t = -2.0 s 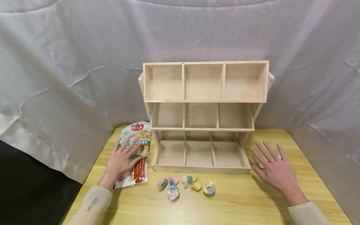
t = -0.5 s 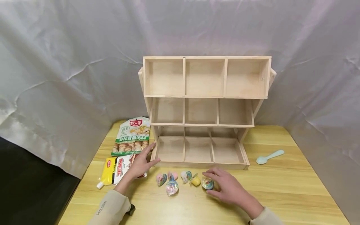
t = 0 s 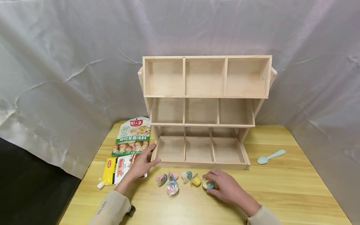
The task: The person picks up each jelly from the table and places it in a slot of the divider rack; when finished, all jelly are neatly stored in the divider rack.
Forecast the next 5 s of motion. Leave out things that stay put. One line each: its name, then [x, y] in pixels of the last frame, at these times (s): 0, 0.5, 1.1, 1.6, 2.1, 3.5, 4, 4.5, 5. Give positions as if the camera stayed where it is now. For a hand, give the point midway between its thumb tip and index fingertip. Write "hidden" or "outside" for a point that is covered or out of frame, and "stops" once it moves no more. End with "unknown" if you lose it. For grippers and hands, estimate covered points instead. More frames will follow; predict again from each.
yellow jelly cup: [208, 183] [208, 183] [196, 163] [182, 147] [171, 146] [170, 150] stops
right hand: [206, 184] [206, 184] [193, 163] [179, 147] [169, 146] [168, 148] [184, 154] [197, 175] [194, 178]

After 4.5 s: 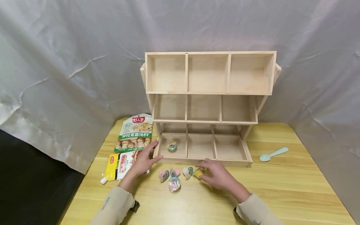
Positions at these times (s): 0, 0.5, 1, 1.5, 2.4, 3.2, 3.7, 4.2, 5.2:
yellow jelly cup: [199, 174] [198, 174] [200, 173] [200, 164] [189, 158] [181, 150] [178, 149] stops
right hand: [198, 172] [196, 175] [198, 173] [198, 165] [185, 157] [178, 150] [176, 149] [174, 149] [173, 150]

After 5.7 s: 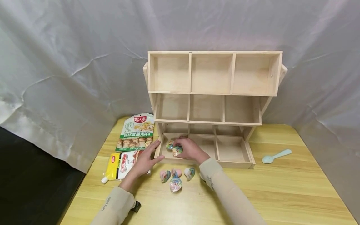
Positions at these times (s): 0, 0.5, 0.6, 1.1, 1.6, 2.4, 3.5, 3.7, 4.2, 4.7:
right hand: [175, 152] [176, 151] [178, 150] [199, 144] [230, 146] [233, 148] stops

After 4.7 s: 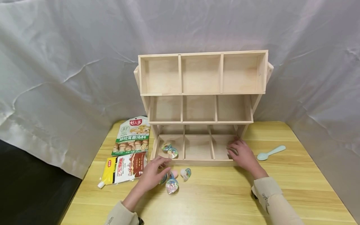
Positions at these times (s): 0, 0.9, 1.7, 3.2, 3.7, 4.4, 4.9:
pink jelly cup: [173, 174] [173, 174] [174, 174] [180, 166] [184, 155] [202, 147] [205, 144]
left hand: [172, 165] [175, 165] [177, 172] [180, 164] [185, 151] [202, 142] [205, 140]

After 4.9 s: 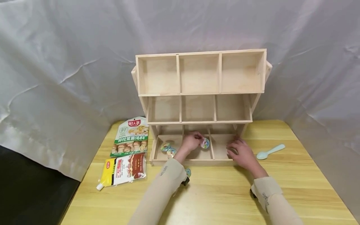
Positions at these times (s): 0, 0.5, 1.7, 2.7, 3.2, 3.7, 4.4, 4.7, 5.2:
pink jelly cup: [162, 179] [162, 179] [162, 179] [162, 179] [161, 178] [161, 178] [163, 172] [167, 170] [167, 170]
left hand: [205, 140] [204, 141] [203, 140] [167, 169] [165, 179] [164, 180] [168, 172] [173, 168] [174, 169]

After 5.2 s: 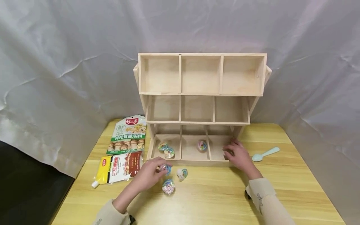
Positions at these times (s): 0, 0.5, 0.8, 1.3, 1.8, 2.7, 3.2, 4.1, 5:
pink jelly cup: [165, 169] [170, 163] [179, 158] [185, 150] [188, 150] [192, 152] stops
left hand: [171, 168] [176, 166] [185, 160] [190, 152] [194, 152] [198, 153] stops

